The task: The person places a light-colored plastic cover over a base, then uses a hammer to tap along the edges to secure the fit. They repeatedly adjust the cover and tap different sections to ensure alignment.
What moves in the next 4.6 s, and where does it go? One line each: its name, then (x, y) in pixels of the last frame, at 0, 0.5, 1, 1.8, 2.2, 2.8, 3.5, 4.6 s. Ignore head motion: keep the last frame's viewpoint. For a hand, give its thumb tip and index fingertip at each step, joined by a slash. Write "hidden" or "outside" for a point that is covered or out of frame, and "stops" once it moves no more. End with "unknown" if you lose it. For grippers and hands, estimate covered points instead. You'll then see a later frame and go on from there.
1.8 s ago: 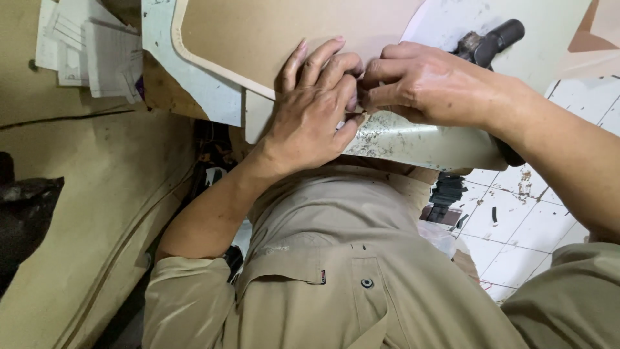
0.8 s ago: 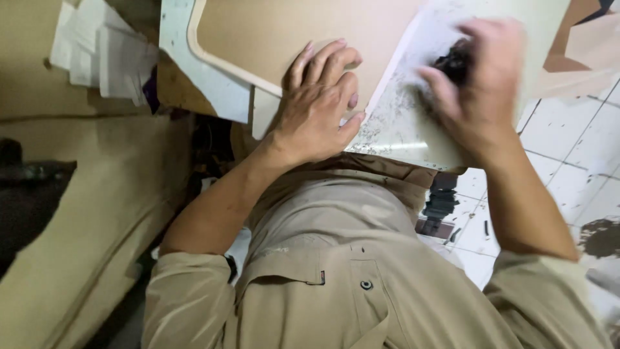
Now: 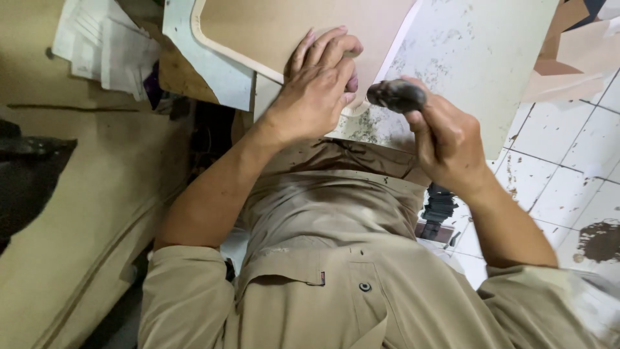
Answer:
dark metal hammer: (411, 101) (380, 112) (363, 111) (384, 105) (382, 101) (387, 99) (383, 120) (389, 113)
left hand: (352, 100)/(351, 89) (341, 86)/(349, 86) (338, 78)/(355, 78) (339, 79)/(356, 75) (338, 79)/(356, 75) (340, 82)/(357, 76) (339, 81)/(356, 75) (344, 86)/(352, 54)
right hand: (411, 115)/(411, 92) (385, 125)/(380, 91) (369, 122)/(367, 88) (388, 115)/(389, 84) (387, 111)/(385, 78) (392, 112)/(392, 76) (388, 131)/(384, 99) (392, 112)/(387, 85)

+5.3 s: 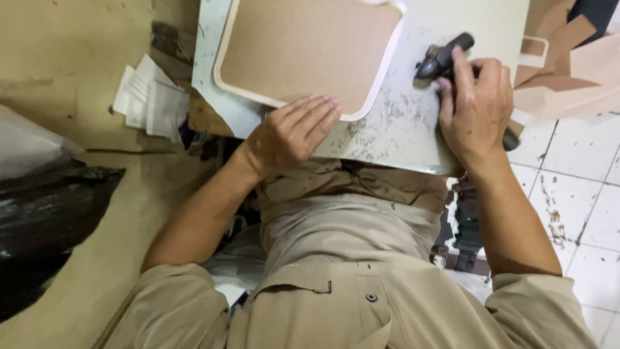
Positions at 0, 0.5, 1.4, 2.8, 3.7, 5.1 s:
dark metal hammer: (453, 70) (457, 86) stops
tan rounded panel with pale edging: (308, 50) (344, 81) (402, 28) (390, 67) (413, 52) (311, 76)
left hand: (333, 124)/(340, 111) (323, 87)/(333, 58) (320, 14)/outside (297, 60)/(285, 16) (507, 271)/(549, 268) (338, 142)/(330, 118)
right hand: (443, 76)/(460, 48) (387, 78)/(400, 40) (485, 46)/(527, 13) (475, 47)/(501, 26) (520, 53)/(566, 41) (345, 137)/(357, 137)

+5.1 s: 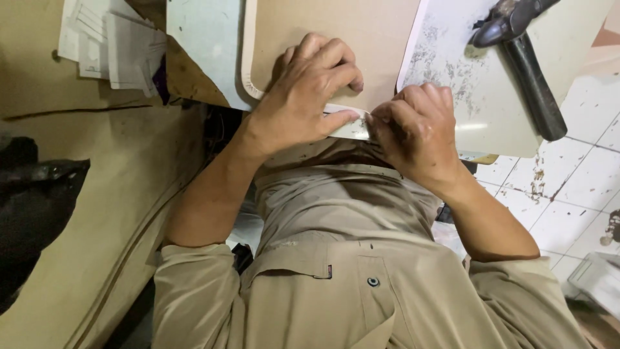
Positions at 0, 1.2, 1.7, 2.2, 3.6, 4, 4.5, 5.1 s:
left hand: (357, 121)/(352, 91) (367, 111)/(356, 95) (371, 119)/(367, 110) (374, 116)/(370, 107) (372, 118)/(373, 104) (367, 112)/(368, 101) (373, 116)/(376, 111) (372, 112)/(374, 108)
right hand: (367, 115)/(383, 117) (378, 120)/(388, 108) (378, 120)/(384, 112) (376, 119)/(388, 98) (385, 119)/(390, 109) (382, 127)/(390, 113) (389, 113)/(388, 108) (387, 115)/(384, 110)

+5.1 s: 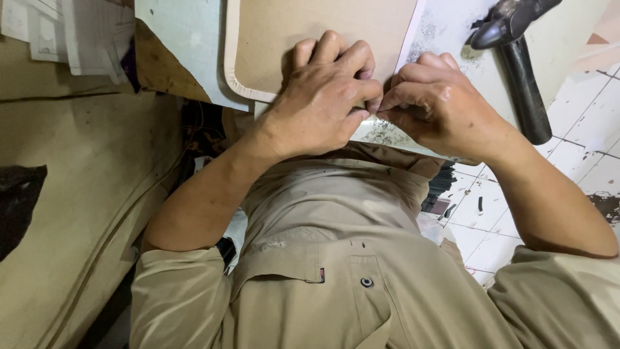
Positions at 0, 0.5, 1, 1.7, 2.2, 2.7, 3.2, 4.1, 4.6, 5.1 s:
tan rounded panel with pale edging: (320, 25) (320, 27) (321, 34) (322, 34) (320, 37) (319, 36) (321, 35) (319, 33) (322, 29) (334, 4)
left hand: (363, 114)/(366, 110) (358, 115)/(364, 98) (355, 125)/(356, 123) (354, 125)/(355, 122) (349, 120)/(351, 115) (354, 122)/(357, 124) (358, 123)/(356, 122) (354, 119)/(359, 122) (356, 120)/(358, 123) (353, 117)/(350, 113)
right hand: (380, 118)/(377, 112) (378, 112)/(379, 114) (368, 127)/(377, 116) (369, 121)/(373, 121) (370, 127)/(371, 117) (373, 121)/(374, 117) (371, 122)/(372, 118) (370, 123)/(372, 115) (372, 120)/(371, 118) (369, 128)/(371, 120)

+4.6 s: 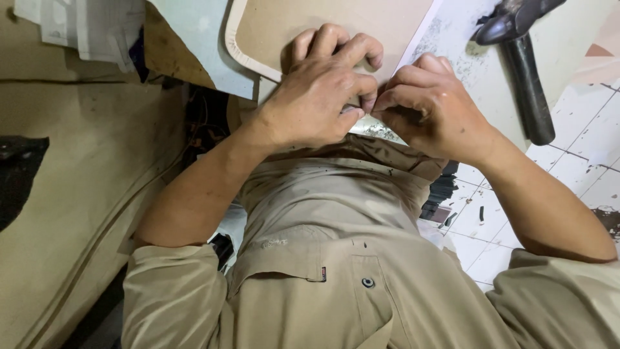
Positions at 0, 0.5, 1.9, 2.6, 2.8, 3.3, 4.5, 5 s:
tan rounded panel with pale edging: (329, 19) outside (337, 3) stops
left hand: (360, 113)/(361, 115) (357, 109)/(354, 105) (361, 112)/(357, 98) (359, 111)/(358, 101) (360, 108)/(357, 100) (365, 111)/(358, 99) (371, 110)/(358, 93) (376, 105)/(357, 91)
right hand: (375, 113)/(375, 111) (372, 122)/(374, 113) (377, 128)/(373, 98) (384, 107)/(380, 105) (381, 111)/(379, 105) (386, 111)/(381, 97) (383, 93)/(384, 97) (384, 92)/(381, 90)

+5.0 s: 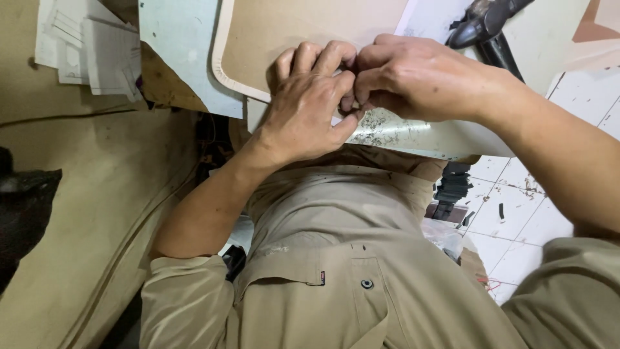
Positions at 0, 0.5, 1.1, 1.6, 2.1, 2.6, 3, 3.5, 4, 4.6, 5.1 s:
dark metal hammer: (494, 47) (494, 47) (405, 121) (376, 129) (355, 135) (373, 133) (375, 128) (380, 128) (367, 144) (386, 126) (473, 48)
left hand: (359, 118)/(339, 106) (356, 114)/(339, 108) (352, 100)/(343, 92) (338, 92)/(344, 95) (334, 85)/(347, 90) (336, 84)/(350, 85) (337, 84)/(351, 86) (336, 88)/(352, 84) (336, 86)/(351, 85) (337, 95)/(349, 83) (334, 128)/(337, 105)
right hand: (365, 105)/(362, 103) (371, 75)/(392, 35) (427, 139)/(418, 119) (395, 141)/(385, 116) (362, 162)/(367, 122) (392, 148)/(386, 128) (400, 140)/(384, 118) (398, 142)/(390, 116) (393, 154)/(381, 132) (402, 145)/(397, 116) (473, 74)/(488, 37)

